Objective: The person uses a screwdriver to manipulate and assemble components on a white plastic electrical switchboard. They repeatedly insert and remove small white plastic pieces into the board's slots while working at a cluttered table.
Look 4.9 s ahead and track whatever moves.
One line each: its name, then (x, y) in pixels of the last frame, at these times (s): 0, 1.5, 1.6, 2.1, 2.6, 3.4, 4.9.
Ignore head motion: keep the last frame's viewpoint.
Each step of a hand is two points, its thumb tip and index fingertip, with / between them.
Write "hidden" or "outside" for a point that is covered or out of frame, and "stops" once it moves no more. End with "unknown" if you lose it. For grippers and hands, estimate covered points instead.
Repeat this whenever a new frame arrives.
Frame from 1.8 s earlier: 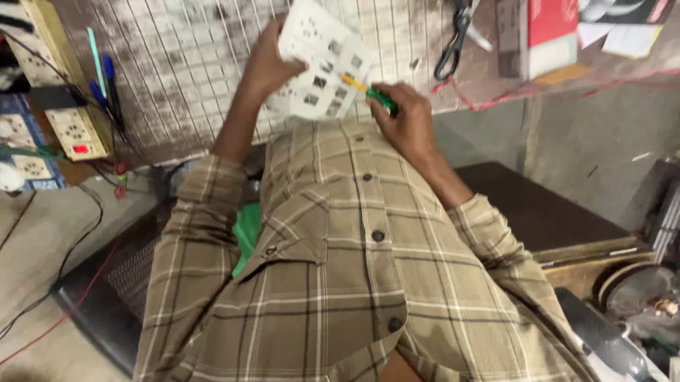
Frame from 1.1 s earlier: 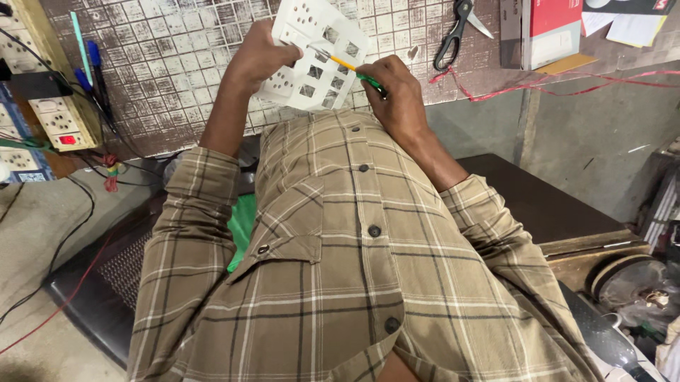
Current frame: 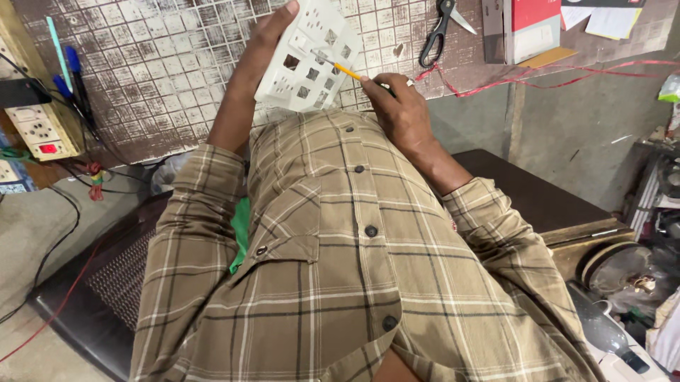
green and yellow screwdriver: (361, 79) (368, 84) (372, 81) (367, 88) (370, 86) (367, 92) (372, 70)
left hand: (288, 9)/(310, 24) (304, 14)/(302, 26) (305, 14)/(301, 26) (301, 15)/(304, 27) (301, 21)/(303, 30) (299, 18)/(303, 28) (286, 12)/(310, 19)
right hand: (370, 96)/(364, 79) (370, 96)/(376, 85) (370, 91)/(379, 82) (370, 101)/(374, 86) (370, 101)/(380, 90) (369, 102)/(376, 87) (370, 78)/(378, 66)

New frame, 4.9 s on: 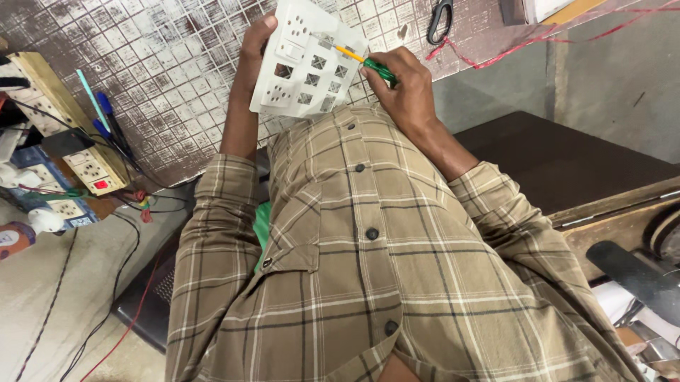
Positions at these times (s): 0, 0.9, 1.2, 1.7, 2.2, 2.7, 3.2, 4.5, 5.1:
green and yellow screwdriver: (364, 62) (367, 62) (368, 64) (369, 67) (371, 76) (365, 78) (371, 75) (365, 76) (369, 65)
left hand: (269, 21)/(296, 22) (279, 24)/(298, 12) (279, 21)/(301, 9) (292, 15)/(301, 8) (297, 10)/(308, 10) (302, 10)/(311, 13) (302, 11)/(311, 12) (303, 31)/(300, 17) (305, 31)/(303, 13)
right hand: (364, 71)/(370, 57) (366, 71)/(374, 56) (368, 71)/(374, 59) (372, 71)/(379, 66) (370, 83)/(377, 70) (365, 88)/(369, 74) (370, 84)/(377, 72) (367, 85)/(369, 72) (367, 74)/(375, 58)

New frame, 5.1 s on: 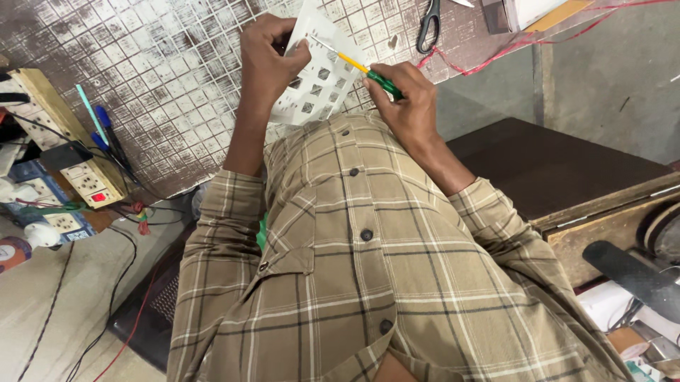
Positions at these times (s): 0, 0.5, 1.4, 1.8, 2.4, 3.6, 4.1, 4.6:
right hand: (366, 81)/(373, 65) (365, 79)/(372, 63) (374, 69)/(379, 72) (382, 73)/(395, 88) (371, 79)/(382, 69) (374, 77)/(386, 59) (375, 87)/(364, 68) (364, 73)/(367, 65)

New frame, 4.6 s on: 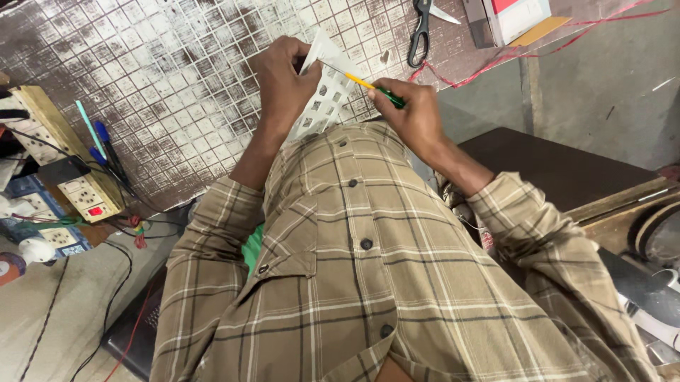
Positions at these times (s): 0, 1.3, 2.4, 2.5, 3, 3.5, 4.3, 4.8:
white plastic switchboard plate: (323, 87) (325, 85) (306, 83) (306, 84) (308, 84) (310, 85) (312, 87) (312, 90)
green and yellow screwdriver: (374, 88) (364, 89) (359, 86) (359, 87) (359, 91) (360, 90) (369, 95) (369, 89)
left hand: (317, 59)/(310, 56) (315, 58)/(304, 55) (302, 60)/(302, 45) (303, 60)/(304, 44) (286, 28)/(312, 30) (293, 22)/(317, 41) (302, 39)/(304, 24) (296, 39)/(300, 28)
right hand: (369, 90)/(371, 83) (365, 87)/(364, 93) (361, 96)/(363, 81) (361, 97)/(362, 81) (365, 106)/(360, 91) (367, 106)/(361, 92) (368, 94)/(374, 93) (370, 102)/(372, 88)

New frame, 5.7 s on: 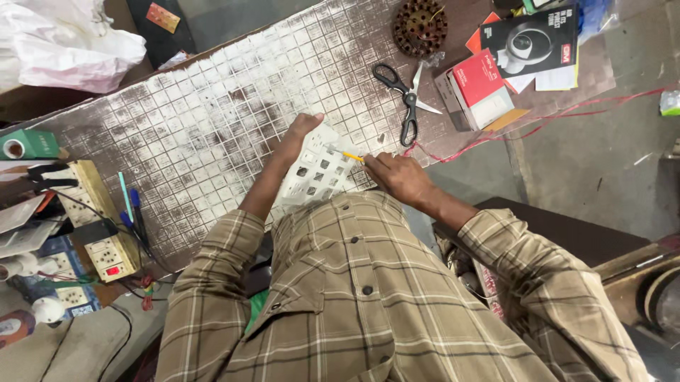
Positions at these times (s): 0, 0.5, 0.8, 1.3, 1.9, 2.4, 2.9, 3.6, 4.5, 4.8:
green and yellow screwdriver: (362, 160) (362, 156) (366, 153) (359, 169) (349, 157) (341, 156) (346, 160) (346, 163) (350, 167) (353, 170)
left hand: (319, 114)/(319, 123) (317, 111)/(312, 124) (284, 127)/(303, 136) (281, 142)/(283, 145) (293, 152)/(291, 138) (300, 150)/(295, 144) (298, 148)/(295, 143) (304, 150)/(300, 144) (307, 151)/(303, 150) (308, 152)/(302, 150)
right hand: (366, 172)/(367, 159) (364, 162)/(366, 160) (367, 159)/(370, 159) (359, 175)/(362, 166) (350, 164)/(351, 154) (340, 161)/(342, 150) (349, 168)/(347, 154) (350, 170)/(346, 157) (351, 173)/(353, 164) (359, 168)/(362, 177)

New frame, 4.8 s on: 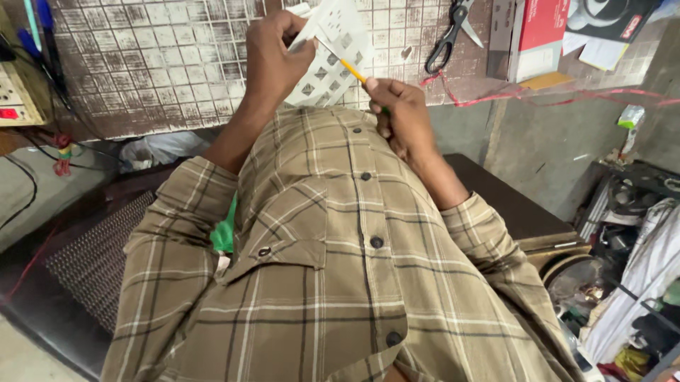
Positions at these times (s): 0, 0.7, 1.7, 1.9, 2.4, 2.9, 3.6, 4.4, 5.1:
white plastic switchboard plate: (331, 53) (336, 52) (320, 55) (321, 55) (320, 55) (320, 56) (319, 63) (330, 55) (333, 58)
green and yellow screwdriver: (365, 82) (364, 81) (371, 80) (369, 80) (365, 80) (362, 79) (367, 96) (369, 92) (370, 86)
left hand: (313, 35)/(307, 30) (320, 39)/(314, 33) (304, 29)/(307, 28) (305, 28)/(306, 30) (309, 31)/(306, 26) (314, 31)/(312, 27) (319, 31)/(312, 36) (332, 27)/(311, 48) (326, 27)/(316, 56)
right hand: (374, 82)/(372, 94) (366, 100)/(365, 79) (372, 91)/(379, 76) (370, 90)/(375, 77) (370, 98)/(366, 82) (376, 108)/(365, 80) (370, 115)/(378, 96) (370, 91)/(366, 104) (371, 89)/(375, 91)

